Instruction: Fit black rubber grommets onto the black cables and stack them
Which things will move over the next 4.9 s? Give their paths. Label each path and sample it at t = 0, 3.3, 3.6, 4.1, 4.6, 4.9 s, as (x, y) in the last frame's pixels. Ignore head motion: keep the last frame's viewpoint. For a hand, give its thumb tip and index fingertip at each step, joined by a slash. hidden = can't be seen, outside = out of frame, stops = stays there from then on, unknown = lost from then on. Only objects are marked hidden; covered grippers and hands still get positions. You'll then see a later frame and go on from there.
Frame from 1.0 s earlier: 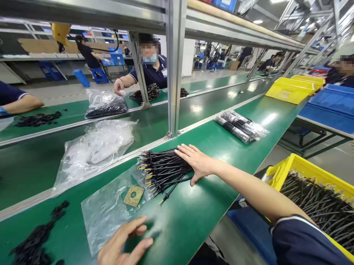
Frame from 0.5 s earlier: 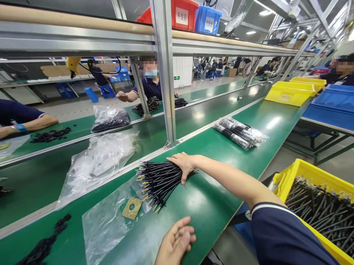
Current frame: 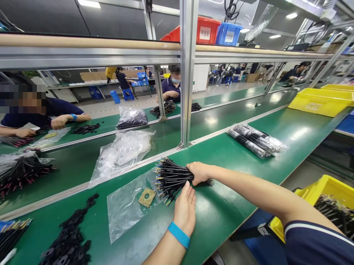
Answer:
bundle of black cables with grommets: (176, 177) (230, 158) outside outside outside outside
left hand: (187, 183)/(190, 182) (253, 187)/(254, 178) (338, 229)/(322, 189) (287, 229)/(323, 231) (278, 229)/(313, 229) (280, 228)/(312, 228)
right hand: (195, 185)/(188, 172) (233, 199)/(258, 162) (333, 218)/outside unknown

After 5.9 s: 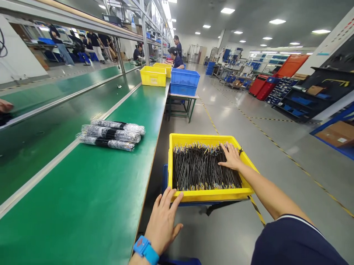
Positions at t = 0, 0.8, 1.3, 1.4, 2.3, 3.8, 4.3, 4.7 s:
bundle of plain black cables: (106, 143) (109, 147) (40, 188) outside hidden hidden hidden hidden
clear plastic wrap piece: hidden hidden (90, 197) (55, 263) hidden hidden hidden hidden
clear plastic wrap strip: hidden hidden (17, 165) outside hidden hidden hidden hidden
left hand: (175, 221)/(182, 194) (184, 211)/(185, 198) (73, 255)/(35, 245) outside unknown
right hand: (219, 161)/(223, 145) (116, 140)/(123, 134) (69, 211)/(83, 191) outside/(35, 254) unknown

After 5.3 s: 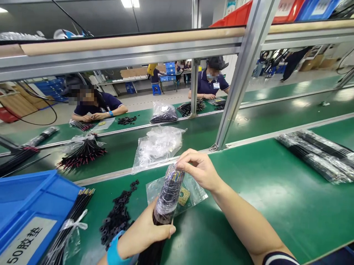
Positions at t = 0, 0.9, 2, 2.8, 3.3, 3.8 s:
bundle of plain black cables: (164, 213) (152, 227) (139, 202) (113, 227) (119, 202) (124, 183)
clear plastic wrap strip: (170, 189) (162, 185) (148, 181) (138, 183) (185, 169) (200, 153)
left hand: (180, 229)/(172, 219) (165, 225)/(163, 192) (144, 208)/(147, 192) (120, 247)/(139, 220) unknown
right hand: (176, 164)/(177, 169) (172, 179)/(169, 178) (164, 202)/(156, 205) (187, 122)/(196, 126) (273, 95)/(274, 102) (325, 112)/(334, 115)

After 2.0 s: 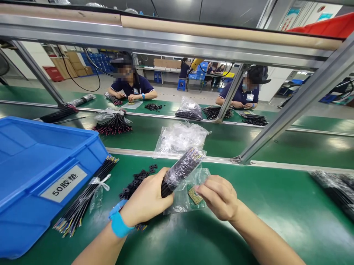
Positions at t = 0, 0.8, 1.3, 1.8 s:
bundle of plain black cables: (169, 184) (145, 197) (152, 178) (158, 162)
clear plastic wrap strip: (184, 168) (176, 166) (206, 169) (237, 159)
left hand: (173, 191)/(176, 178) (152, 216)/(165, 200) unknown
right hand: (204, 194)/(195, 193) (242, 125)/(243, 132) (346, 125)/(343, 133) outside

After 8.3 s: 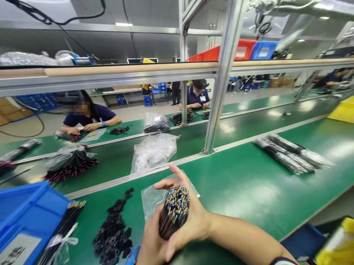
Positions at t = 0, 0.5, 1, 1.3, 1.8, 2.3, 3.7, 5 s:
bundle of plain black cables: (173, 213) (192, 187) (202, 177) (206, 180) (219, 222) (210, 213) (206, 207) (206, 207)
left hand: (180, 229)/(176, 209) (198, 180)/(189, 170) (208, 173)/(203, 174) (210, 187)/(207, 179) (216, 217)/(217, 209) (212, 238)/(200, 204) (126, 200)/(119, 193) (136, 196)/(141, 197)
right hand: outside/(167, 169) (214, 172)/(193, 177) (197, 207)/(194, 184) (208, 209)/(206, 187) (217, 230)/(211, 200) (220, 237)/(208, 200) (193, 193)/(190, 195) (194, 190)/(189, 192)

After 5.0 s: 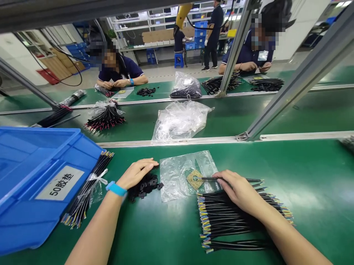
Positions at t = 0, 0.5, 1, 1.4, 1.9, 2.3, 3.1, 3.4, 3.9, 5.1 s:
single black cable: (231, 179) (227, 179) (227, 182) (228, 185) (225, 191) (226, 190) (226, 189) (227, 194) (231, 198) (240, 170)
black rubber grommet: hidden (162, 180) (173, 176) (173, 177) (184, 185) (188, 188) (193, 193) (196, 203) (202, 208) (213, 154)
left hand: (154, 163)/(159, 164) (164, 183)/(164, 181) (178, 176)/(175, 172) (179, 174)/(175, 172) (189, 181)/(185, 178) (192, 187)/(190, 184) (197, 196)/(193, 191) (198, 202)/(197, 198) (202, 206)/(202, 202) (152, 164)/(150, 162)
right hand: (220, 180)/(212, 179) (216, 180)/(209, 178) (217, 182)/(212, 182) (219, 183)/(214, 183) (222, 192)/(215, 186) (224, 191)/(215, 185) (225, 209)/(210, 198) (215, 203)/(211, 199) (211, 206)/(208, 206) (220, 192)/(219, 194)

